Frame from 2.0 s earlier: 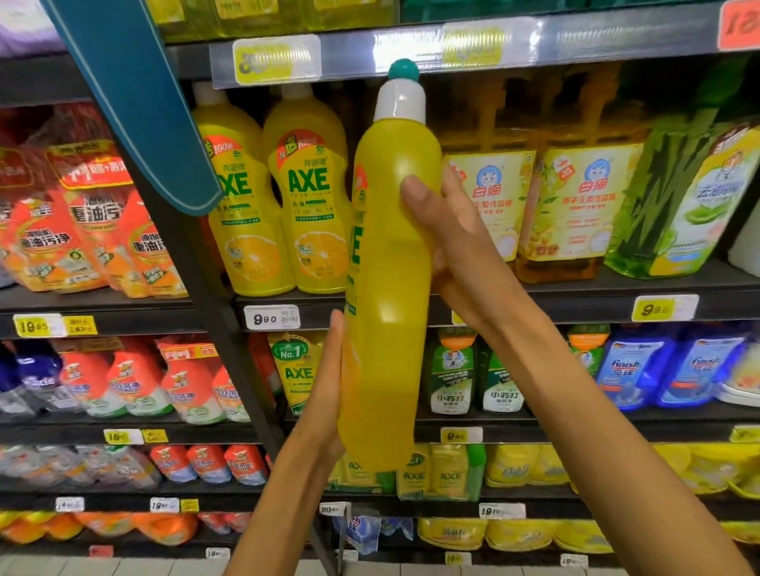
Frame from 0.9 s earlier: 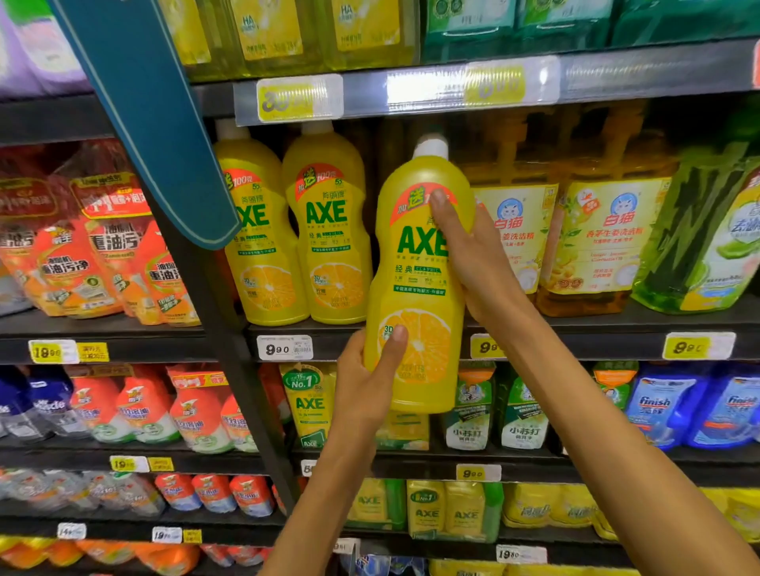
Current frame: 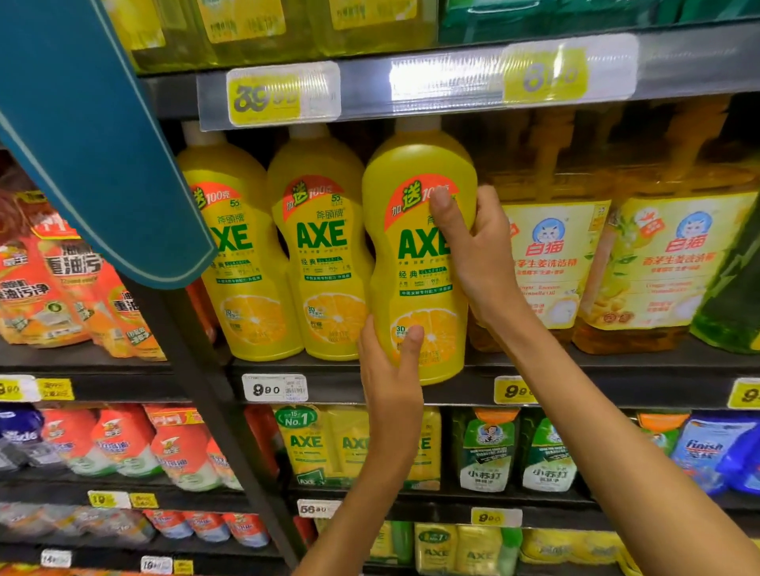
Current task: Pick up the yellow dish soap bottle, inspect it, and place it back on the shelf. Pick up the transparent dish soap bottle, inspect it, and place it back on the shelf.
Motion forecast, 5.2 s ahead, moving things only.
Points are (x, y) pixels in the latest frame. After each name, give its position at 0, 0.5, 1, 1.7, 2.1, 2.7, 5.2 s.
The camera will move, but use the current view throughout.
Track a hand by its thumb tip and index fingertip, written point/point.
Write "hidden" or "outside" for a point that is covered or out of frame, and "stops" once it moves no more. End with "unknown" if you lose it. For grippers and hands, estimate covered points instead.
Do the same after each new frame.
transparent amber pump soap bottle: (544, 243) (544, 243) (544, 243) (528, 251) (523, 256) (538, 267) (591, 403)
left hand: (420, 326)/(373, 302) (437, 343)/(370, 300) (439, 338)/(370, 302) (507, 318)/(469, 273) (539, 330)/(479, 277) (580, 355)/(488, 287) (529, 429)/(567, 490)
right hand: (432, 193)/(441, 199) (434, 219)/(479, 186) (429, 220)/(474, 182) (511, 212)/(599, 216) (539, 203)/(616, 193) (572, 219)/(634, 150) (666, 273)/(636, 272)

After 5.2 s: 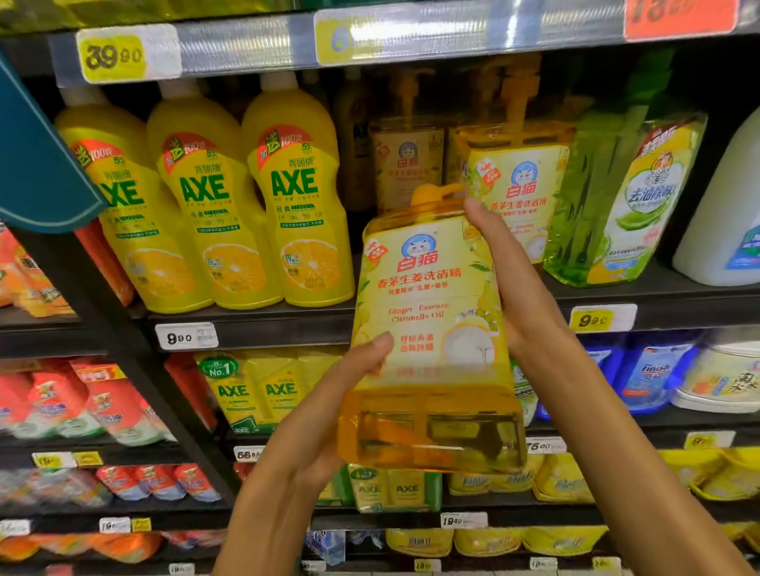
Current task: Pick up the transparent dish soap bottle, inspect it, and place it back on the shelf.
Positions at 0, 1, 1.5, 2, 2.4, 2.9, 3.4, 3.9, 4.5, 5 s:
transparent amber pump soap bottle: (430, 323) (423, 277) (429, 280) (427, 283) (426, 268) (419, 257) (399, 248) (417, 280) (436, 304) (434, 271)
left hand: (366, 340)/(375, 376) (366, 316)/(400, 302) (383, 311)/(403, 294) (385, 359)/(424, 322) (415, 324)/(403, 286) (398, 338)/(374, 284) (375, 315)/(380, 291) (357, 309)/(409, 305) (378, 290)/(417, 285) (407, 307)/(416, 289)
right hand: (462, 207)/(438, 206) (503, 204)/(442, 175) (447, 187)/(443, 168) (477, 155)/(433, 165) (444, 154)/(445, 158) (452, 234)/(433, 202) (415, 244)/(438, 178) (426, 227)/(420, 214) (440, 236)/(432, 240) (457, 224)/(427, 212)

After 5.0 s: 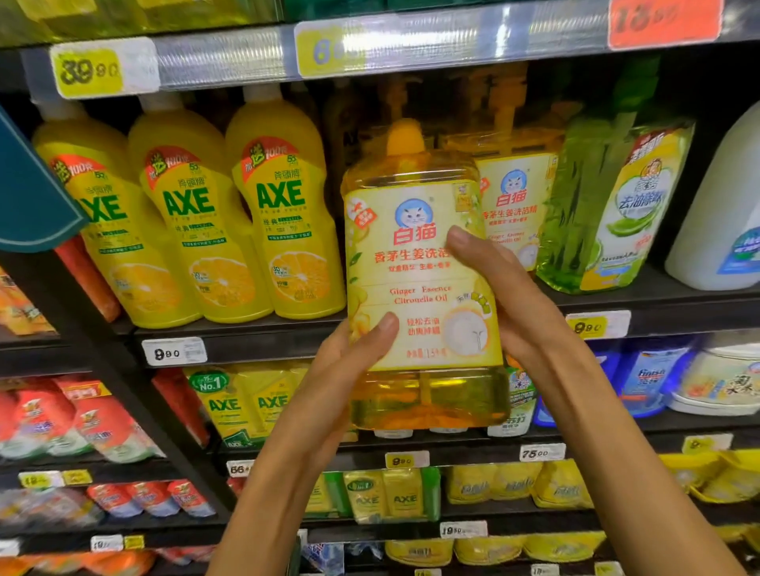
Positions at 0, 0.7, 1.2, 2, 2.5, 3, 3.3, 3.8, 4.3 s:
transparent amber pump soap bottle: (423, 285) (417, 301) (420, 289) (416, 282) (415, 313) (424, 304) (411, 316) (393, 252) (386, 233)
left hand: (395, 323)/(406, 303) (361, 338)/(395, 320) (444, 372)/(400, 292) (416, 330)/(393, 302) (354, 325)/(389, 318) (373, 335)/(425, 343) (364, 325)/(415, 341) (409, 300)/(366, 264) (400, 276)/(352, 242)
right hand: (445, 237)/(416, 224) (499, 214)/(420, 191) (405, 213)/(431, 151) (413, 221)/(456, 159) (425, 246)/(435, 219) (444, 193)/(401, 213) (469, 216)/(433, 205) (385, 180)/(425, 153) (375, 165)/(424, 127)

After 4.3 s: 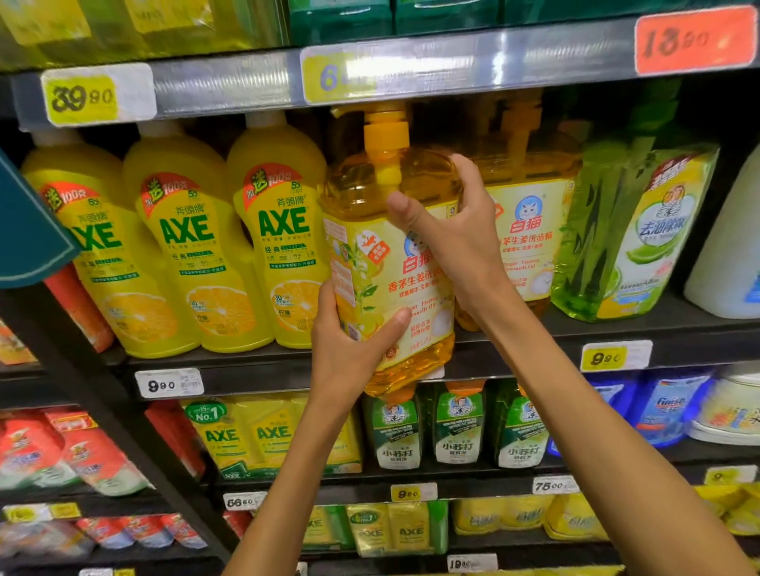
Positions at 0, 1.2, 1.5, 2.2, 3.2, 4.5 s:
transparent amber pump soap bottle: (394, 261) (393, 233) stops
transparent amber pump soap bottle: (525, 220) (525, 220) (525, 220) (607, 227) (730, 330) (713, 375)
left hand: (411, 309)/(358, 269) (410, 314)/(382, 266) (479, 307)/(459, 251) (512, 288)/(477, 267) (565, 340)/(544, 333) (514, 353)/(550, 345)
right hand: (385, 194)/(434, 152) (443, 198)/(459, 158) (544, 178)/(575, 160) (541, 196)/(557, 171) (639, 211)/(580, 210) (628, 189)/(563, 199)

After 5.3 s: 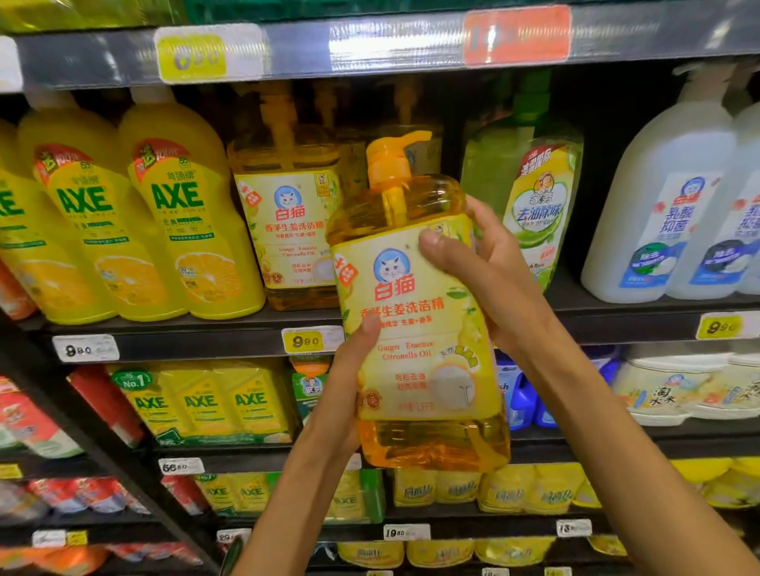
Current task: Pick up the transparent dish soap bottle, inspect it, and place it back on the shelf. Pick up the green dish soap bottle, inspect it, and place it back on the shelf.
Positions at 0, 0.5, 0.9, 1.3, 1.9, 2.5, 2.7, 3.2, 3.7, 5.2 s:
transparent amber pump soap bottle: (416, 315) (425, 291) (422, 311) (433, 276) (415, 222) (407, 207) stops
green pump dish soap bottle: (525, 196) (525, 196) (525, 196) (525, 196) (525, 196) (525, 196) (525, 196) (525, 196) (515, 208) (528, 220)
left hand: (390, 316)/(413, 306) (361, 306)/(416, 298) unknown
right hand: (410, 250)/(429, 201) (499, 166)/(454, 176) (484, 190)/(427, 195) (436, 182)/(457, 170) (406, 154)/(450, 155) (410, 162)/(440, 153) (407, 164)/(447, 141) (423, 206)/(455, 165) (537, 140)/(551, 137) (572, 168)/(588, 133)

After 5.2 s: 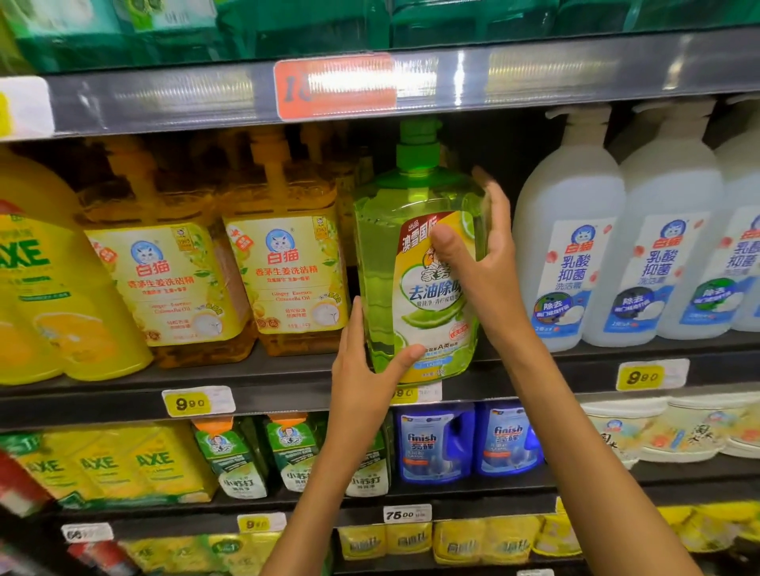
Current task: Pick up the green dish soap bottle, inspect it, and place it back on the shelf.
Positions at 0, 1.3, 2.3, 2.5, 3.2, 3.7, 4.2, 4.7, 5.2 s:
green pump dish soap bottle: (422, 267) (426, 336) (449, 360) (454, 364) (427, 331) (461, 313) (465, 333) (434, 342) (445, 338)
left hand: (424, 344)/(360, 293) (343, 337)/(404, 301) unknown
right hand: (427, 224)/(470, 177) (412, 324)/(457, 168) unknown

